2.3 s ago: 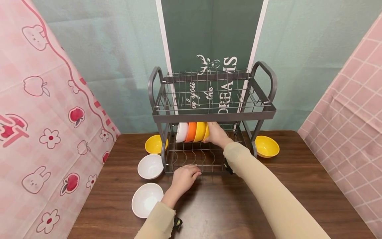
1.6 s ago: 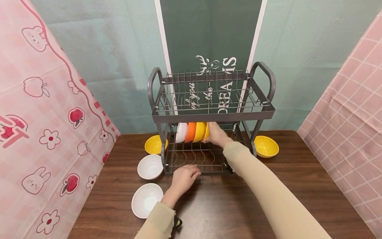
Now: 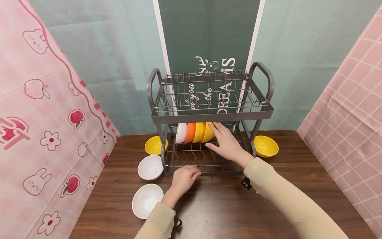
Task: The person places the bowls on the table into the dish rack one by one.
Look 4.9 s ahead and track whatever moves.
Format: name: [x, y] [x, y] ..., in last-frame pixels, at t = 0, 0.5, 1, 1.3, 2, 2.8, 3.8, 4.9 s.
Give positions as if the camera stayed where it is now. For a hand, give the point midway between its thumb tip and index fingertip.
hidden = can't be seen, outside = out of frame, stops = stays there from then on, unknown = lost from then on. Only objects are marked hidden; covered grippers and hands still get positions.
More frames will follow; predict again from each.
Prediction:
right hand: [212, 135] [231, 150] [270, 149] [275, 149] [268, 151] [265, 157] [270, 156] [270, 164]

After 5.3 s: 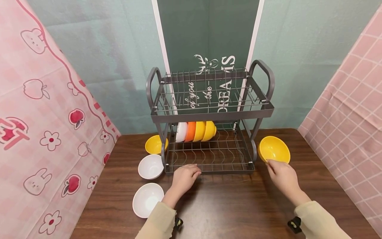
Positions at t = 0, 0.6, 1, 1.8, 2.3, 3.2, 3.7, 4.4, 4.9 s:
yellow bowl: [275, 151] [274, 150] [269, 148] [231, 148] [216, 156] [209, 155] [211, 156] [212, 156] [215, 152]
left hand: [205, 175] [205, 174] [205, 173] [207, 159] [208, 158] [202, 159] [206, 162] [209, 164] [201, 158]
right hand: [273, 167] [272, 165] [267, 164] [231, 164] [219, 173] [220, 163] [220, 161] [218, 160] [221, 155]

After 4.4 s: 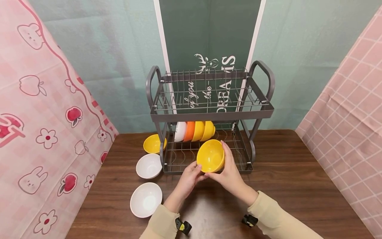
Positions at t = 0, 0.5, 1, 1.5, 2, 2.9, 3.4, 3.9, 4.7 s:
yellow bowl: [211, 156] [214, 152] [221, 143] [226, 137] [224, 137] [218, 136] [217, 132] stops
left hand: [208, 164] [200, 158] [201, 164] [202, 167] stops
right hand: [218, 160] [220, 155] [227, 145] [231, 137] [228, 137] [221, 134] [218, 128] [214, 128] [214, 129]

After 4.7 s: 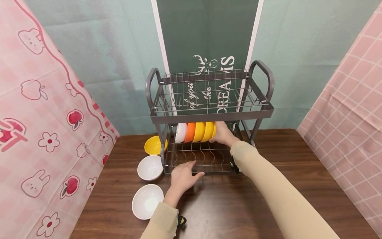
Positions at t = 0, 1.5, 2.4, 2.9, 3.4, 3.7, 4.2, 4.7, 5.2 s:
left hand: [203, 168] [203, 168] [203, 168] [192, 169] [172, 176] [162, 185] [160, 196] [167, 208] [161, 204]
right hand: [214, 130] [217, 126] [217, 166] [215, 170] stops

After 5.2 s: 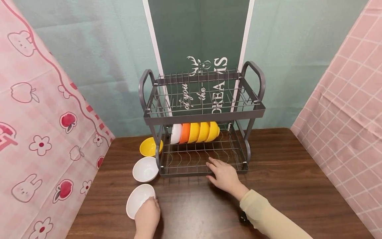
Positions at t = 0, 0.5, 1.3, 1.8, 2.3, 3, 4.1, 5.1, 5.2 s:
white bowl: [140, 200] [134, 193] [160, 181] [188, 177] [194, 181] [194, 172] [184, 156] [173, 153] [173, 153]
left hand: [157, 205] [152, 194] [175, 189] [199, 196] [204, 203] [198, 190] [175, 180] stops
right hand: [210, 171] [210, 171] [205, 168] [200, 174] [202, 179] [200, 172] [186, 154] [174, 153] [174, 153]

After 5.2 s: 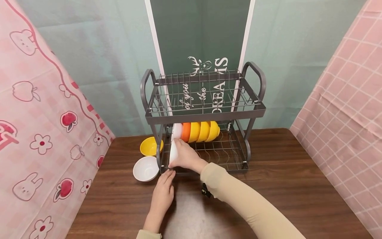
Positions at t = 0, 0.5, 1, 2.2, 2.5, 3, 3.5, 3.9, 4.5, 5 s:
left hand: [176, 179] [175, 179] [175, 179] [176, 179] [176, 179] [174, 179] [149, 175] [155, 178] [153, 183] [151, 185]
right hand: [174, 153] [175, 153] [175, 153] [205, 155] [212, 161] [215, 167] stops

